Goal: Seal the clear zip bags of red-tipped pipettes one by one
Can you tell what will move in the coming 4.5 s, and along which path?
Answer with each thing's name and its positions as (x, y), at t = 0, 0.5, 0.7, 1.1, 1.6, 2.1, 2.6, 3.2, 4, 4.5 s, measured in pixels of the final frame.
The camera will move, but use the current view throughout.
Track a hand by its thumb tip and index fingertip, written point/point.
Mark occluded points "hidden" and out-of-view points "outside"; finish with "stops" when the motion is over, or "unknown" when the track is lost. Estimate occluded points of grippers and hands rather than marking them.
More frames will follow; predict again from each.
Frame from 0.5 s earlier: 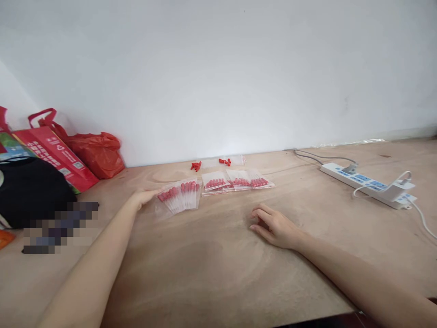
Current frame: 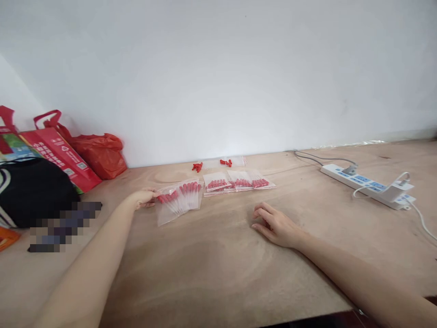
clear zip bag of red-tipped pipettes: (171, 205) (206, 200) (239, 199) (243, 212) (241, 211) (241, 211) (239, 210) (238, 209) (241, 211) (234, 222)
left hand: (165, 189)/(156, 190) (193, 183)/(183, 175) (228, 194)/(222, 186) (235, 224)/(242, 224) (228, 225)/(232, 229) (225, 225)/(228, 226) (240, 223)/(244, 222) (248, 225)/(245, 225) (215, 224)/(217, 225) (222, 225)/(215, 210)
right hand: (257, 226)/(255, 223) (242, 221)/(242, 204) (243, 207)/(245, 192) (259, 224)/(251, 222) (259, 224)/(262, 226) (261, 223)/(264, 228) (256, 223)/(255, 224) (253, 224)/(252, 224) (262, 217)/(262, 220) (256, 229)/(255, 231)

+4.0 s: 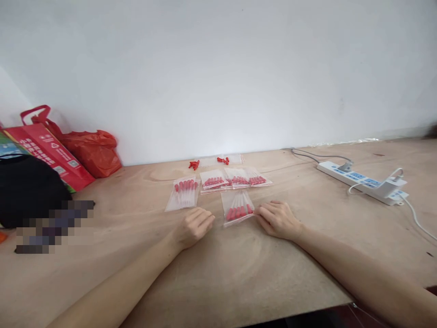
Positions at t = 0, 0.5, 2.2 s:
clear zip bag of red-tipped pipettes: (238, 208) (231, 220) (163, 193)
left hand: (211, 222)/(214, 223) (219, 223)/(211, 208) unknown
right hand: (259, 215)/(259, 217) (253, 226)/(252, 228) (249, 226)/(245, 227)

